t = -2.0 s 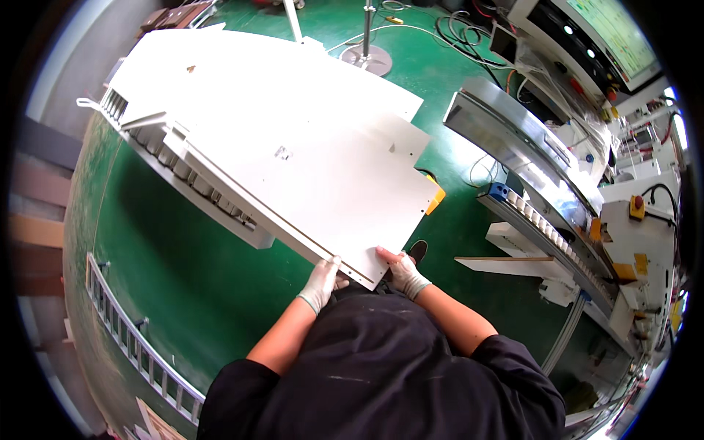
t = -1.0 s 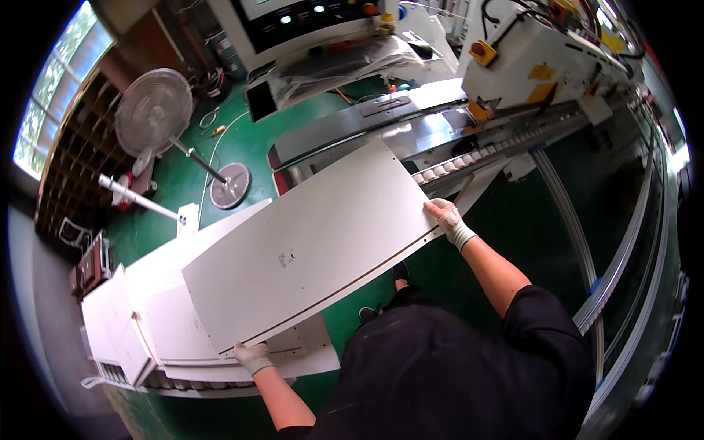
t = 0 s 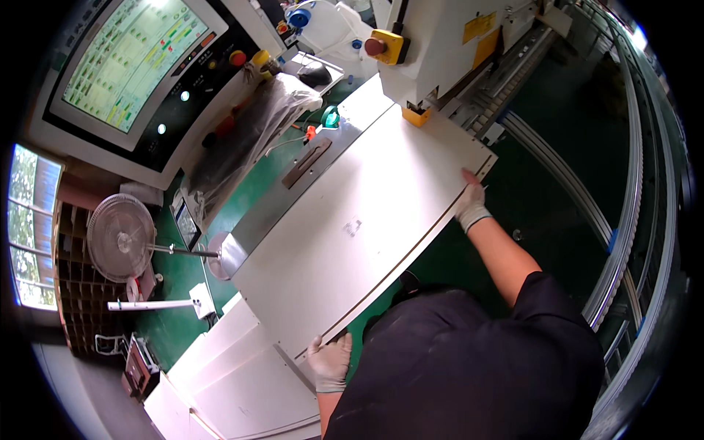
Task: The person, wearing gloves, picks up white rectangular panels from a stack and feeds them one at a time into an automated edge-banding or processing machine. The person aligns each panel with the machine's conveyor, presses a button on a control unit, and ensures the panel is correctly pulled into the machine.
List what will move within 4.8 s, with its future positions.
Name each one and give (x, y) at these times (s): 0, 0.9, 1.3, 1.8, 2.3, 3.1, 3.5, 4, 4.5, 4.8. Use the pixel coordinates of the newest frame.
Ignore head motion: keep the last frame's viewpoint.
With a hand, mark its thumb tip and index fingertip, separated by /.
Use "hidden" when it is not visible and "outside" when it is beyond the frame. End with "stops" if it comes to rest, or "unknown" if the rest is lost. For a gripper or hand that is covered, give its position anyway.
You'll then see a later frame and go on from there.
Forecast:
long white grooved panel: (357, 225) (416, 155) (439, 144) (468, 103) (511, 82) (524, 67) (524, 67) hidden hidden hidden
long white grooved panel: (253, 394) (253, 394) (253, 394) (253, 394) (253, 395) (251, 398) (256, 401) (280, 404) (272, 393) (276, 369)
left hand: (315, 338)/(326, 324) (366, 247)/(342, 221) (404, 217)/(384, 185) (389, 248)/(377, 233) (383, 242)/(372, 228) (324, 384)/(302, 378) (324, 378)/(297, 377) (368, 382)/(347, 376) (294, 422)/(288, 429) (280, 429)/(281, 427)
right hand: (462, 171)/(455, 168) (467, 174)/(452, 173) (496, 143)/(486, 140) (481, 161)/(471, 161) (482, 146)/(484, 145) (432, 290)/(434, 290) (406, 305)/(409, 302) (361, 373)/(366, 372) (344, 373)/(349, 371) (346, 312)/(346, 313)

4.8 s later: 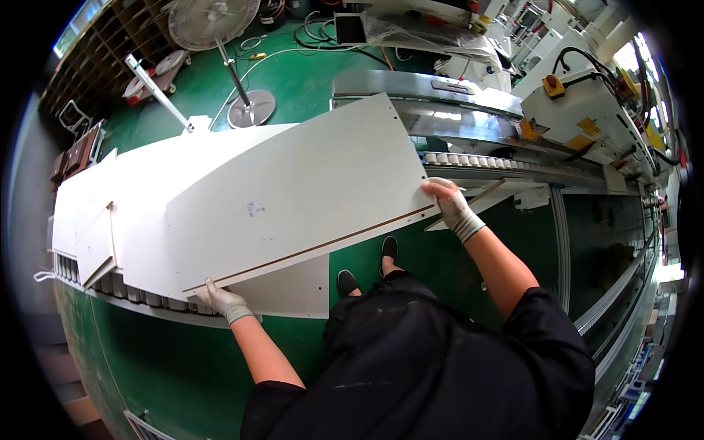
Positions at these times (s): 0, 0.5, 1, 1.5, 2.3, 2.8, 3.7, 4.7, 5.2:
long white grooved panel: (292, 198) (352, 174) (410, 145) (487, 139) (536, 102) (526, 129) (571, 139) (596, 167) (596, 167)
large wide white panel: (275, 284) (275, 284) (275, 284) (275, 284) (275, 284) (275, 284) (275, 284) (222, 224) (212, 233)
left hand: (205, 280)/(202, 282) (213, 269)/(219, 261) (225, 222)/(239, 210) (316, 188)/(334, 186) (452, 171)/(448, 164) (386, 136)/(381, 119) (381, 132)/(377, 117) (307, 310)/(290, 318) (285, 322)/(299, 313)
right hand: (426, 186)/(418, 190) (453, 181)/(447, 183) (480, 190)/(474, 187) (500, 186)/(494, 186) (521, 193)/(512, 192) (533, 191)/(522, 185) (545, 192)/(541, 193) (397, 217)/(395, 210) (361, 282)/(358, 277)

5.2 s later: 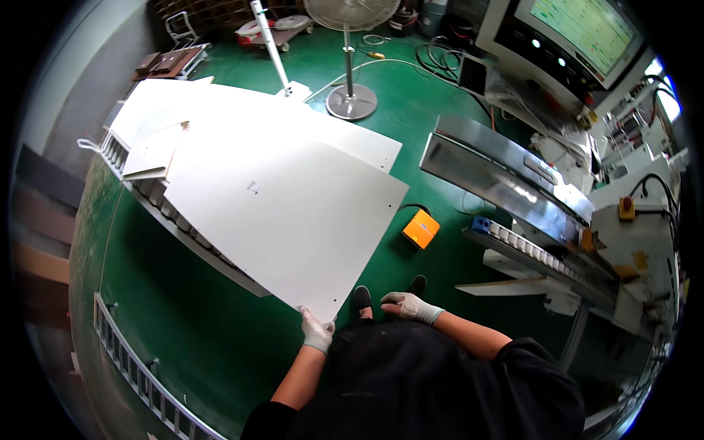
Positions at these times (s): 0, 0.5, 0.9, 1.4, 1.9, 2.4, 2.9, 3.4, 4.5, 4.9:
large wide white panel: (280, 203) (284, 201) (355, 214) (415, 238) (464, 247) (508, 254) (548, 265) (600, 288) (622, 294) (617, 287)
left hand: (297, 306)/(313, 305) (298, 300)/(321, 297) (256, 250)/(271, 241) (221, 237)/(233, 236) (230, 233)/(245, 229) (299, 242)/(314, 239) (348, 266)/(362, 263) (425, 301)/(429, 296) (490, 246)/(493, 220) (487, 248)/(495, 222)
right hand: (383, 307)/(382, 301) (330, 284)/(322, 282) (458, 285)/(451, 288) (501, 309)/(492, 311) (527, 318)/(519, 317) (503, 322)/(494, 312) (532, 332)/(523, 322) (559, 339)/(555, 328) (544, 335)/(536, 325) (565, 340)/(558, 324)

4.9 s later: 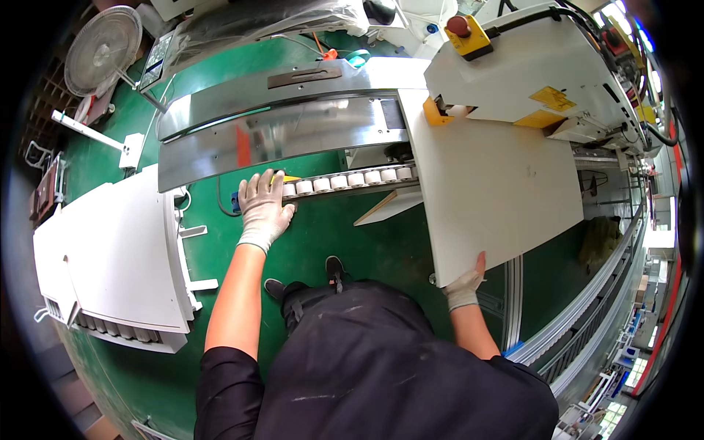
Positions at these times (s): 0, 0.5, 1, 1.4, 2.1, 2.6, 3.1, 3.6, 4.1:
large wide white panel: (495, 187) (597, 226) (597, 226) (597, 226) hidden hidden hidden hidden hidden
small white grooved panel: hidden hidden hidden hidden hidden hidden (80, 303) (89, 304) (95, 306)
left hand: (290, 207)/(278, 174) (290, 206)/(275, 176) (202, 307)/(204, 301) (184, 319)/(178, 316) (184, 292)/(166, 282) (154, 306)/(144, 306) (100, 320)/(104, 316) (78, 302)/(84, 305) (83, 310)/(89, 310)
right hand: (485, 250)/(465, 232) (395, 249)/(380, 251) (310, 210)/(311, 195) (259, 182)/(277, 188) (278, 155)/(288, 160) (165, 296)/(154, 282) (119, 291)/(111, 273) stops

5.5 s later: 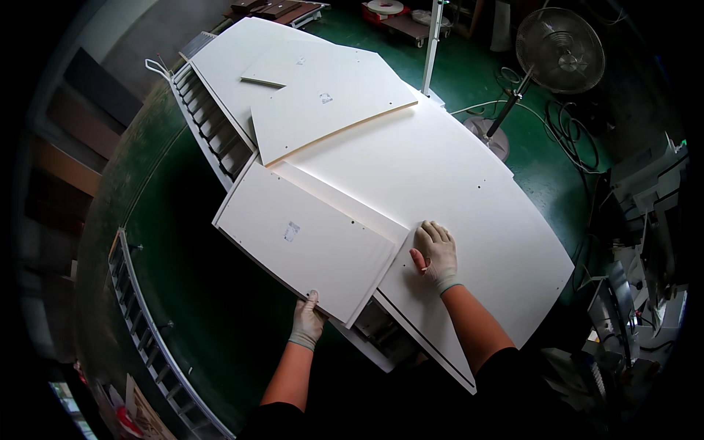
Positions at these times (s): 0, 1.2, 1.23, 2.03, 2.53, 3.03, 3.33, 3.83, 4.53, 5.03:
small white panel with drilled holes: (303, 240) (453, 358) (456, 360) (499, 351) (498, 336) (514, 317) (509, 325) (523, 356) (607, 358) (618, 353)
small white grooved panel: (336, 207) (468, 307) (471, 309) (505, 306) (509, 293) (523, 272) (527, 282) (507, 303) stops
small white labelled panel: (327, 101) (327, 101) (327, 101) (327, 101) (439, 168) (425, 144) stops
left hand: (314, 291)/(315, 283) (438, 378)/(436, 372) (442, 380)/(440, 374) (501, 355)/(496, 343) (448, 230)/(439, 207) (429, 253)/(416, 236) (408, 283)/(390, 277) (394, 337)/(387, 328) (542, 306)/(531, 305) (567, 337)/(572, 310)
right hand: (415, 250)/(422, 228) (500, 333)/(513, 314) (504, 334)/(517, 316) (539, 366)/(529, 363) (544, 358)/(533, 352) (535, 339)/(528, 334) (519, 356)/(516, 350) (545, 364)/(536, 359) (587, 384)/(595, 378) (586, 374)/(595, 364)

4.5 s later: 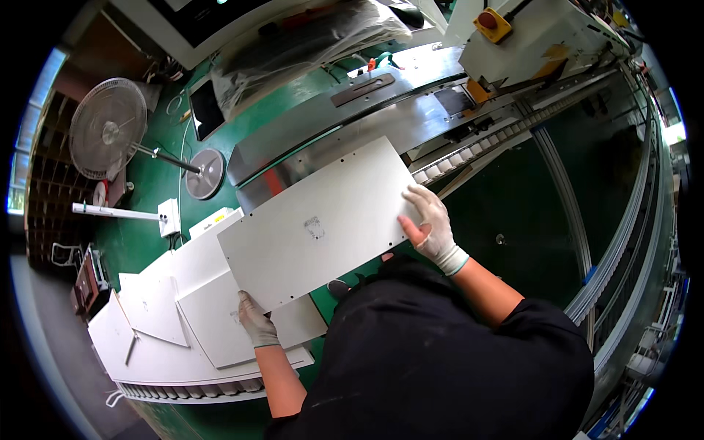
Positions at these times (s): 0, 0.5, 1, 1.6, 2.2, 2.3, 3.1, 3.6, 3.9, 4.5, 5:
small white panel with drilled holes: (319, 225) (365, 160) (376, 149) (410, 132) (406, 134) (408, 133) (483, 98) (503, 106) (517, 109) hidden hidden
left hand: (240, 290)/(250, 286) (303, 247)/(272, 234) (328, 251)/(289, 223) (354, 242)/(318, 205) (356, 242)/(318, 206) (357, 242)/(320, 205) (414, 185)/(402, 154) (277, 325)/(260, 328) (289, 326)/(266, 332) (262, 351)/(258, 356) (231, 353)/(237, 339)
right hand: (402, 220)/(407, 195) (388, 212)/(385, 187) (398, 205)/(397, 184) (428, 171)/(429, 165) (428, 175)/(426, 168) (429, 174)/(427, 167) (440, 147)/(443, 141) (480, 120)/(486, 112) (412, 156)/(414, 146) (310, 300)/(315, 301) (296, 330)/(294, 317)

